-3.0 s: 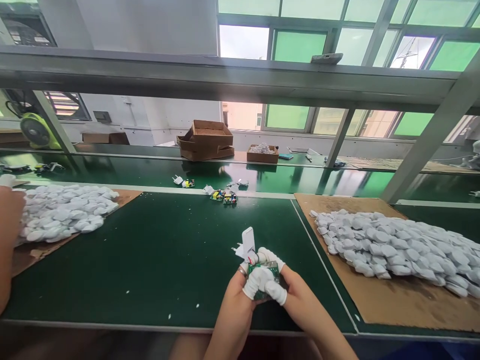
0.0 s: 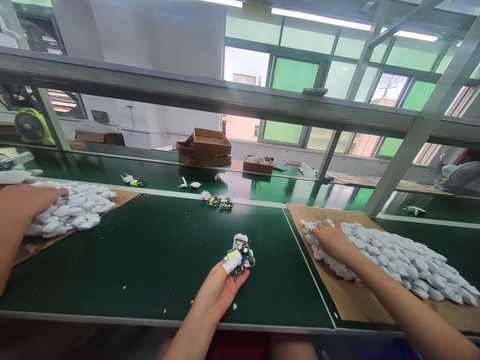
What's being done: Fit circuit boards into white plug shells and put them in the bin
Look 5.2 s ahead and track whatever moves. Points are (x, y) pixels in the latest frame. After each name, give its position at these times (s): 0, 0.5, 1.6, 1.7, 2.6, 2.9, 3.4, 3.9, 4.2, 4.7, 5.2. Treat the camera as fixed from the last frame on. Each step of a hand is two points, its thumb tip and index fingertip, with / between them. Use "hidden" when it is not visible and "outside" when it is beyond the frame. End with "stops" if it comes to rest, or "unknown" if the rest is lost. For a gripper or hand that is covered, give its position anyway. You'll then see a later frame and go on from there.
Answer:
circuit board with white plug: (241, 257) hidden (257, 247) (265, 251) (283, 242) (269, 248) (256, 255) (211, 260) (227, 236) (239, 192) (219, 185)
circuit board with white plug: (225, 203) (225, 203) (225, 203) (225, 203) (225, 203) (225, 203) (225, 203) (225, 203) (225, 203) (225, 203) (234, 222)
small white pad: (315, 229) (242, 279) (250, 259) (251, 263) hidden hidden hidden hidden hidden hidden hidden
left hand: (240, 257)/(241, 250) (250, 276)/(249, 258) (247, 261)/(248, 246) (251, 262)/(252, 249) (245, 277)/(250, 264) (245, 274)/(247, 265) (242, 275)/(248, 267) (210, 290)/(224, 294) (229, 277)/(233, 258) (234, 278)/(236, 267) (224, 271)/(225, 255)
right hand: (325, 235)/(315, 238) (250, 281)/(241, 271) (249, 283)/(261, 248) (249, 285)/(260, 250) (251, 294)/(259, 261) (248, 299)/(255, 264) (248, 301)/(256, 262) (236, 311)/(235, 267) (257, 268)/(261, 238) (233, 205)/(239, 200) (231, 232)/(231, 222)

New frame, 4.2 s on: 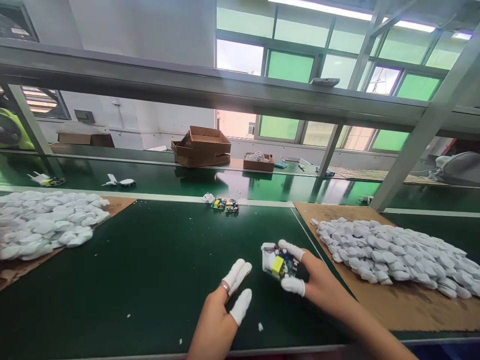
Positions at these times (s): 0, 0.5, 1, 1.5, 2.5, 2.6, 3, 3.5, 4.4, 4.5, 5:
circuit board with white plug: (279, 262) (253, 193) (239, 189) stops
circuit board with white plug: (232, 207) (232, 207) (245, 225) (254, 282) (257, 276) (258, 274) (266, 282) (266, 280) (268, 285) (266, 284) (253, 279)
small white pad: hidden hidden hidden (317, 230) (266, 283) (268, 285) (270, 288) (269, 290) (273, 291) (271, 290) hidden
left hand: (250, 290)/(249, 266) (255, 291)/(254, 276) (244, 283)/(240, 263) (258, 293)/(251, 270) (261, 270)/(266, 266) (269, 274)/(267, 265) (277, 277)/(264, 264) (267, 270)/(263, 262) (269, 284)/(269, 271) (269, 284)/(268, 270) (272, 289)/(256, 261)
right hand: (280, 278)/(278, 243) (241, 207)/(245, 201) (242, 236)/(241, 225) (314, 231)/(314, 225) (273, 288)/(258, 266) (274, 288)/(259, 270) (266, 309)/(265, 259) (270, 286)/(259, 268) (276, 289)/(260, 269) (279, 283)/(258, 269) (322, 251)/(312, 241)

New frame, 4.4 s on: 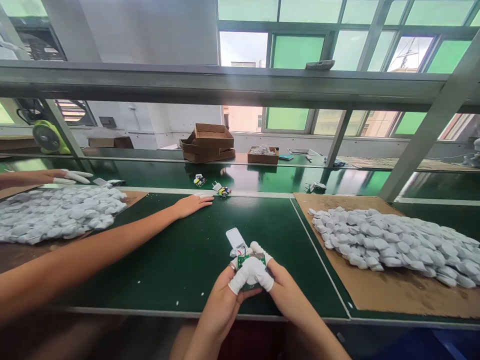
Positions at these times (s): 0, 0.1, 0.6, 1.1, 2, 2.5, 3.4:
circuit board with white plug: (247, 264) (245, 263) (237, 260) (254, 270) (252, 252) (260, 259) (262, 264)
small white pad: hidden hidden hidden hidden (327, 234) (266, 254) (263, 256)
left hand: (249, 263)/(253, 253) (248, 263)/(252, 253) (254, 269)/(245, 245) (254, 274)/(250, 265) (260, 255)/(255, 247) (266, 264)/(261, 248) (266, 270)/(265, 246)
right hand: (253, 266)/(244, 251) (255, 261)/(242, 251) (308, 238)/(302, 229) (324, 231)/(319, 232) (334, 231)/(326, 231) (270, 257)/(261, 251) (271, 256)/(264, 248)

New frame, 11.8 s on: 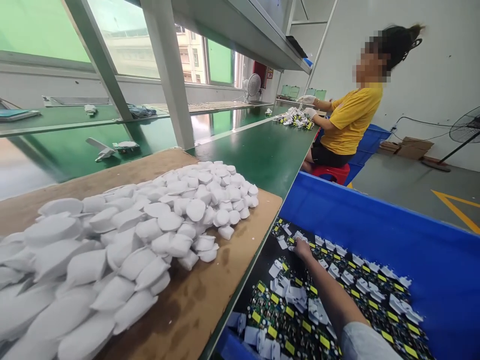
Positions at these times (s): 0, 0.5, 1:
bunch of circuit boards with plugs: (299, 240) (323, 236) hidden
right hand: (291, 245)/(293, 241) (321, 235)/(319, 232) unknown

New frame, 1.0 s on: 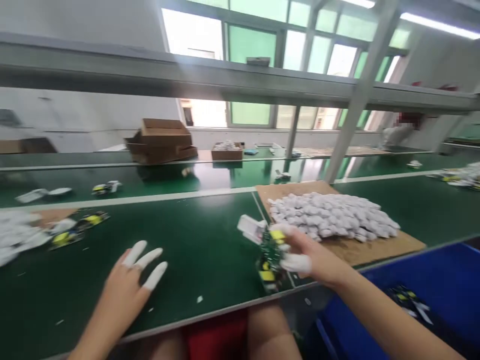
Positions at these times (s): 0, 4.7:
left hand: (158, 261)/(154, 253) (107, 353)/(133, 322)
right hand: (281, 269)/(268, 241) (200, 266)/(208, 258)

